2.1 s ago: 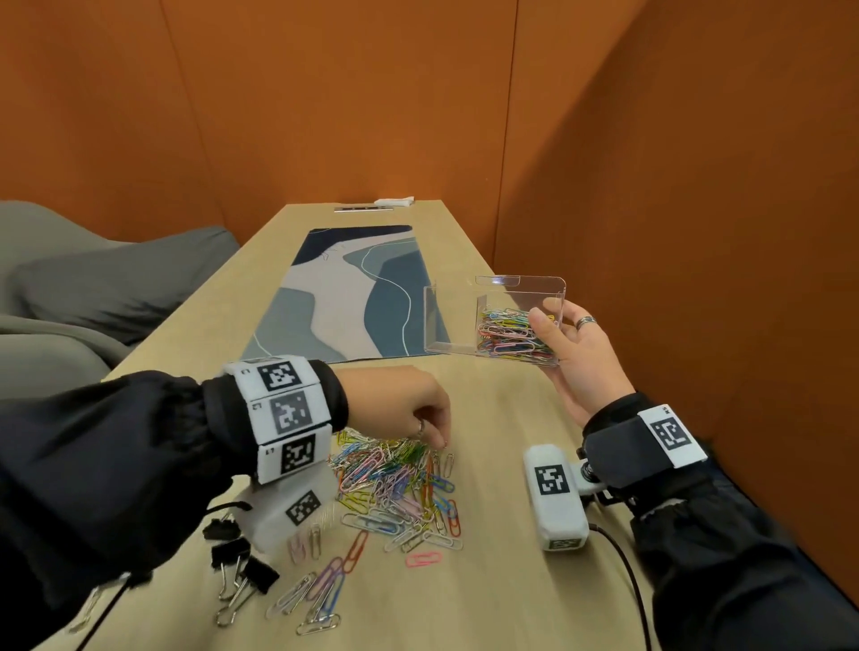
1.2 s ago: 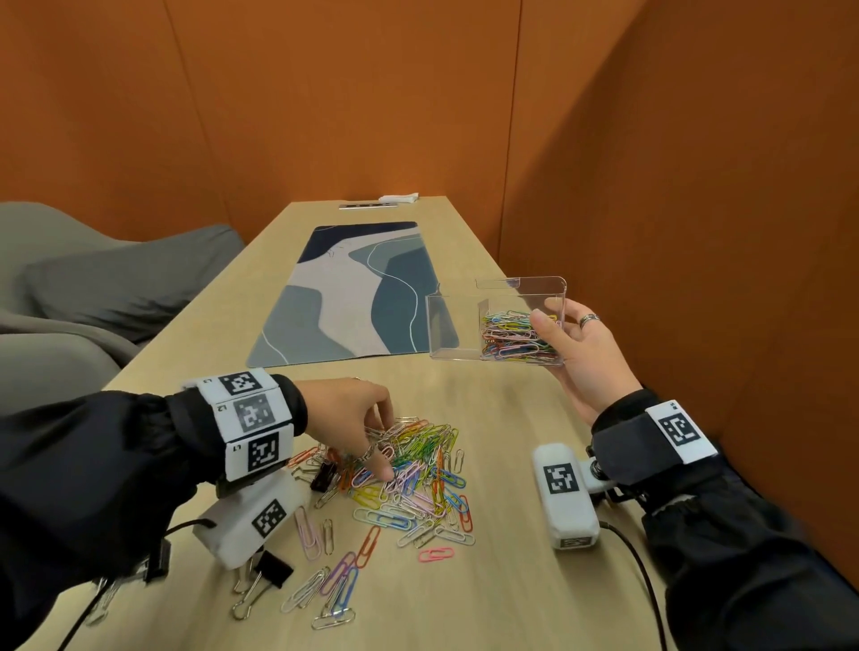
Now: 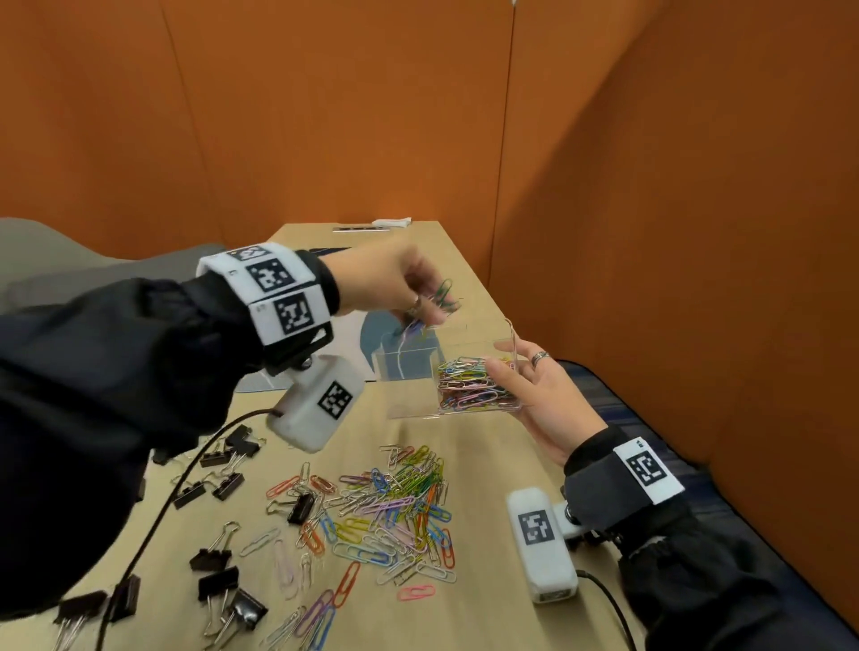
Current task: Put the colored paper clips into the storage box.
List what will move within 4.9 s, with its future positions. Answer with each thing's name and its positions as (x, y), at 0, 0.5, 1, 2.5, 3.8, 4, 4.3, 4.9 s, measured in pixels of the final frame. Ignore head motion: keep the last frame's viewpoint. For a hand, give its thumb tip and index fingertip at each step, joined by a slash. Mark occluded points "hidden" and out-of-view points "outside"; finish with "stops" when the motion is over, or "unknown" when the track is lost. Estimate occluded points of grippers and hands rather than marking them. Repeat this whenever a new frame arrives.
clear plastic storage box: (450, 372) (454, 371) (468, 356) (491, 350) (456, 370) stops
bunch of colored paper clips: (428, 307) (474, 336) hidden hidden hidden hidden hidden hidden
bunch of colored paper clips: hidden hidden (411, 484) (411, 500) (432, 313) (467, 309) (470, 328) hidden
left hand: (440, 324)/(422, 314) (485, 351)/(498, 320) (497, 308)/(500, 312) (431, 524)/(420, 473) (445, 324)/(448, 316) (481, 318)/(487, 306) (486, 337)/(488, 320) (499, 308)/(495, 317)
right hand: (483, 360)/(488, 344) (482, 351)/(487, 332) (498, 342)/(505, 329) (514, 343)/(532, 332) (487, 361)/(499, 345) (481, 362)/(493, 345) (480, 361)/(489, 342) (481, 355)/(488, 339)

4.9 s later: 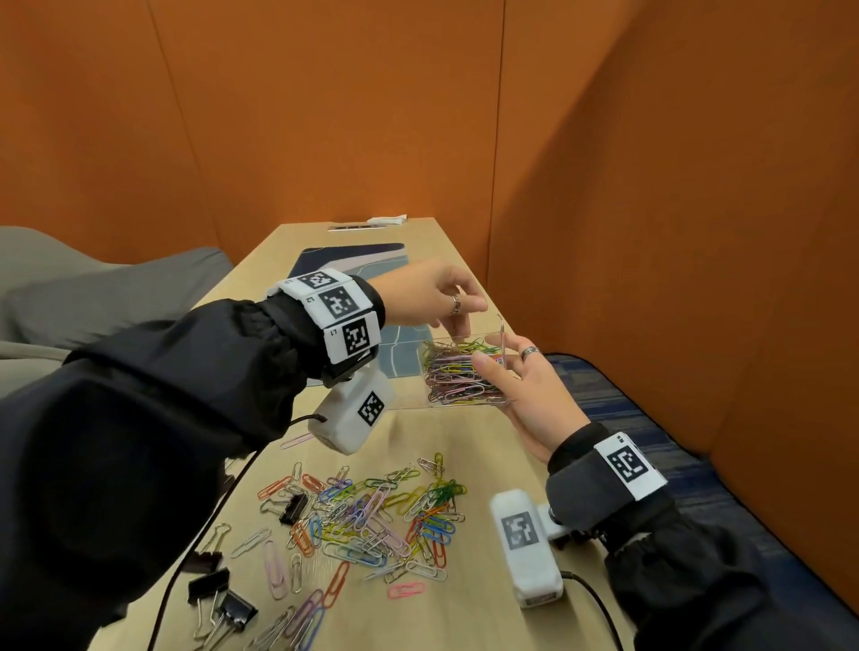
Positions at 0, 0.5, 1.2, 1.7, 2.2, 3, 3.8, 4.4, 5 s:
clear plastic storage box: (443, 369) (439, 367) (419, 364) (294, 331) (159, 329) (132, 329) (167, 349) (146, 352) (175, 360)
pale pink paper clips: (297, 440) (297, 440) (297, 440) (297, 440) (297, 440) (288, 432) (257, 266) (206, 320) hidden
left hand: (487, 303)/(484, 311) (474, 316)/(464, 357) (394, 276)/(404, 276) (239, 366)/(241, 257) (104, 354)/(103, 315) (105, 355)/(64, 327) (143, 376)/(95, 343) (99, 379)/(93, 342) (135, 388)/(115, 350)
right hand: (468, 351)/(478, 334) (473, 356)/(479, 334) (467, 355)/(464, 333) (367, 320)/(367, 302) (305, 271)/(280, 312) (298, 437)/(291, 426) (275, 279)/(271, 274) (215, 319)/(223, 323) (229, 298)/(253, 352)

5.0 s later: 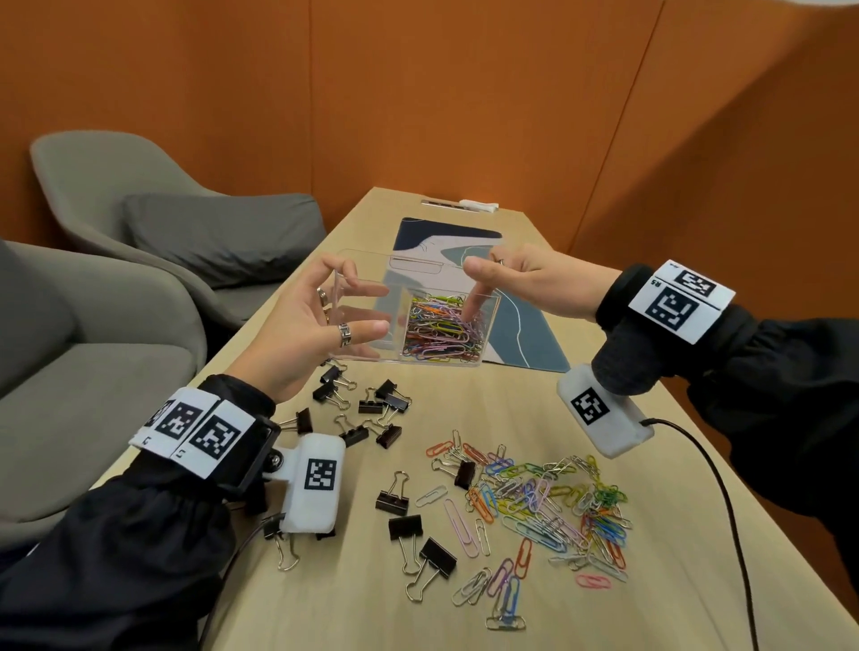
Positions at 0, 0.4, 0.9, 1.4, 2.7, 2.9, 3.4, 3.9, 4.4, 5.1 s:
clear plastic storage box: (416, 310) (412, 307) (414, 309) (383, 282) (379, 281) (378, 281) (381, 276) (424, 258) (423, 279) (444, 310)
black binder clip: (464, 475) (464, 475) (464, 475) (464, 475) (416, 438) (403, 445) (416, 451) stops
bunch of colored paper clips: hidden hidden hidden (465, 454) (465, 454) (465, 454) (479, 482) (491, 495) (495, 457) (512, 234)
left hand: (386, 329)/(358, 287) (386, 323)/(353, 284) (384, 327)/(357, 289) (368, 301)/(324, 268) (359, 298)/(324, 267) (359, 300)/(322, 268) (363, 296)/(323, 262) (408, 280)/(366, 239) (404, 300)/(365, 262) (426, 337)/(384, 292)
right hand: (466, 261)/(460, 317) (455, 274)/(441, 293) (455, 292)/(460, 302) (469, 347)/(473, 361) (419, 449)/(429, 434) (404, 433)/(407, 428) (466, 467)/(458, 458) (478, 507)/(469, 485) (492, 460)/(483, 450) (504, 236)/(498, 228)

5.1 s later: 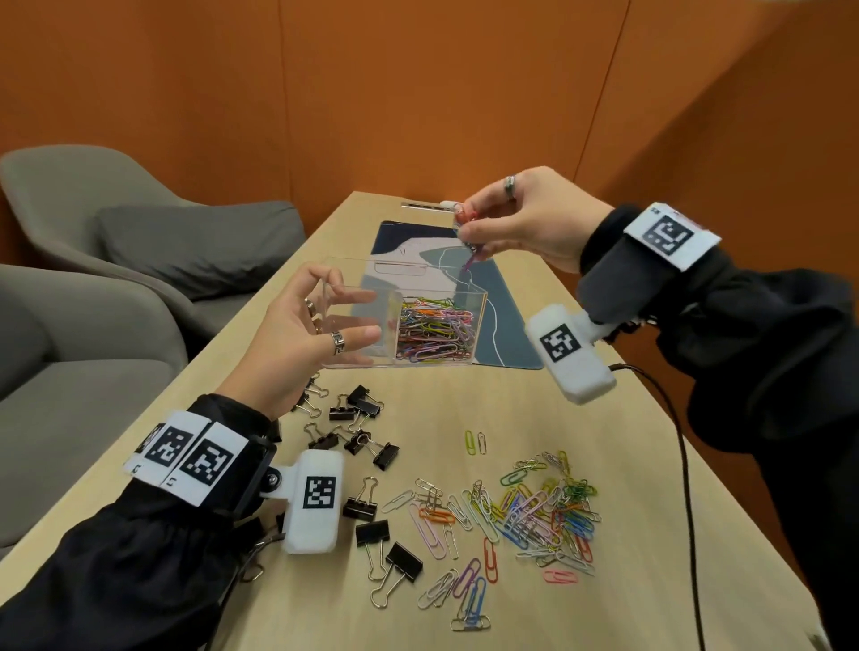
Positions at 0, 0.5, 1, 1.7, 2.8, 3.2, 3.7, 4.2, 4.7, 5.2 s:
clear plastic storage box: (403, 314) (407, 315) (408, 314) (409, 314) (380, 298) (383, 303) (387, 307) (389, 307) (395, 312) (406, 318)
bunch of colored paper clips: (466, 236) (445, 289) hidden hidden hidden hidden hidden hidden hidden hidden
yellow and white paper clip pair: (475, 442) (475, 442) (475, 442) (475, 442) (475, 442) (500, 470) hidden hidden hidden hidden
bunch of colored paper clips: hidden hidden hidden hidden (519, 509) (519, 509) (508, 507) (504, 470) (531, 358) (448, 278)
left hand: (386, 342)/(342, 299) (382, 337)/(345, 299) (381, 336)/(346, 299) (386, 335)/(346, 298) (359, 318)/(320, 289) (362, 319)/(326, 289) (368, 325)/(333, 291) (366, 324)/(333, 292) (371, 330)/(338, 298) (381, 338)/(349, 303)
right hand: (460, 238)/(456, 231) (445, 293)/(444, 284) (444, 280)/(444, 291) (442, 269)/(459, 296) (470, 420)/(460, 424) (494, 456)/(490, 459) (502, 543)/(476, 487) (490, 485)/(488, 470) (507, 373)/(502, 368) (432, 294)/(431, 283)

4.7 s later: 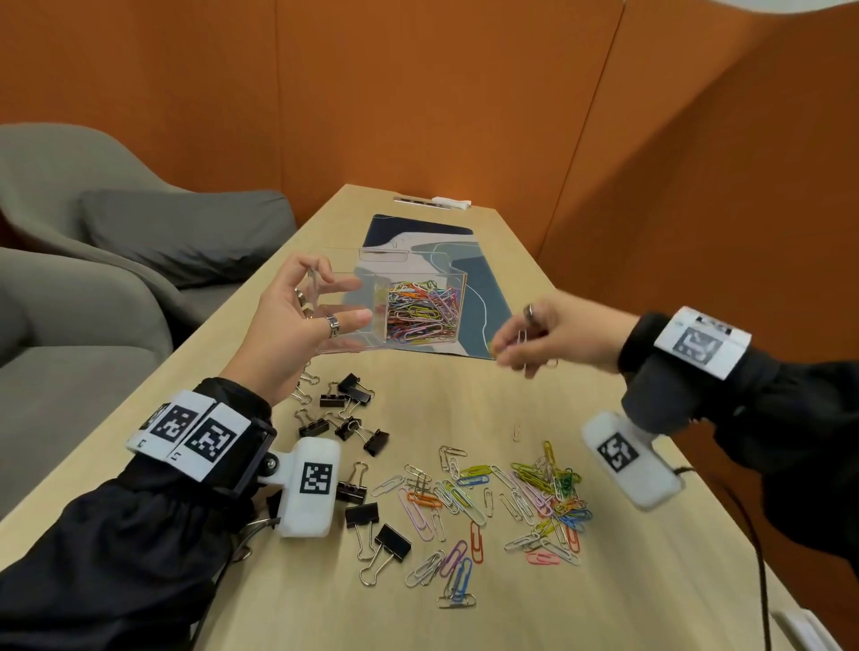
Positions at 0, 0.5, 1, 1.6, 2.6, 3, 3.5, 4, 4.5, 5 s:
clear plastic storage box: (389, 299) (400, 305) (404, 306) (395, 301) (401, 303) (389, 298) (391, 299) (395, 304) (410, 314) (406, 312)
bunch of colored paper clips: (521, 349) (442, 268) hidden hidden hidden hidden hidden hidden hidden hidden
bunch of colored paper clips: hidden hidden (546, 480) (546, 480) (546, 480) (530, 482) (525, 465) (525, 431) (478, 271) hidden
left hand: (365, 316)/(333, 284) (375, 324)/(344, 289) (376, 325)/(346, 289) (369, 319)/(337, 285) (375, 322)/(343, 288) (364, 313)/(329, 282) (362, 317)/(328, 288) (369, 322)/(334, 292) (380, 331)/(344, 299) (379, 330)/(341, 300)
right hand: (497, 363)/(492, 358) (426, 283)/(425, 273) (430, 278)/(439, 283) (508, 330)/(511, 345) (518, 464)/(517, 460) (513, 496)/(501, 470) (508, 471)/(505, 465) (516, 436)/(516, 431) (464, 274)/(469, 273) (438, 286)/(431, 269)

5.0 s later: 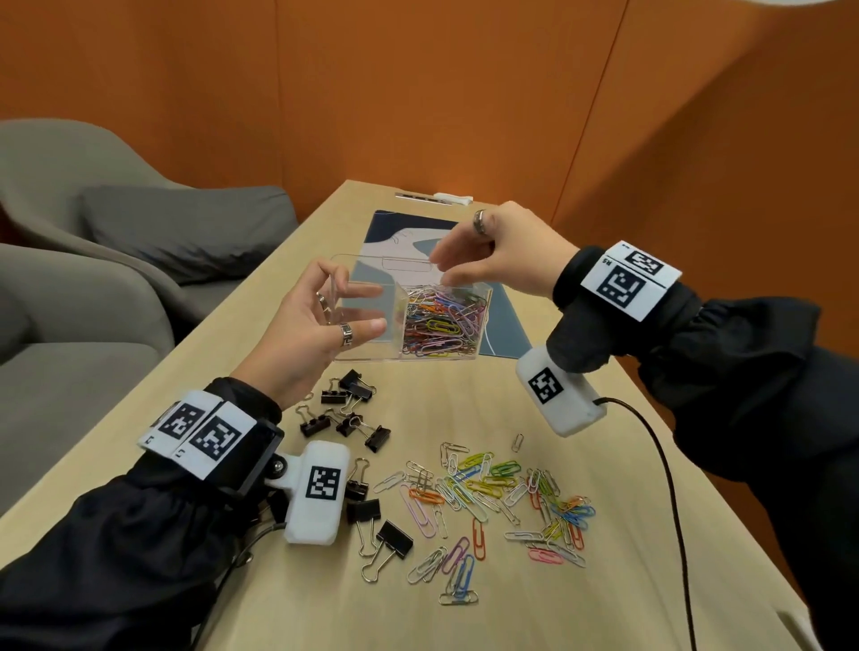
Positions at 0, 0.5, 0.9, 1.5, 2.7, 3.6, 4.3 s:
clear plastic storage box: (408, 307) (409, 305) (405, 300) (385, 289) (393, 296) (409, 306) (415, 311)
bunch of colored paper clips: (470, 472) (470, 472) (470, 472) (460, 473) (499, 360) (441, 288) hidden
left hand: (381, 325)/(343, 295) (380, 325)/(342, 294) (383, 323)/(339, 289) (356, 308)/(318, 281) (365, 315)/(329, 284) (381, 325)/(342, 291) (383, 327)/(348, 296)
right hand: (440, 280)/(433, 263) (445, 249)/(444, 286) (431, 252)/(433, 289) (452, 469)/(442, 443) (481, 361)/(476, 353) (427, 275)/(434, 277) (465, 282)/(451, 281)

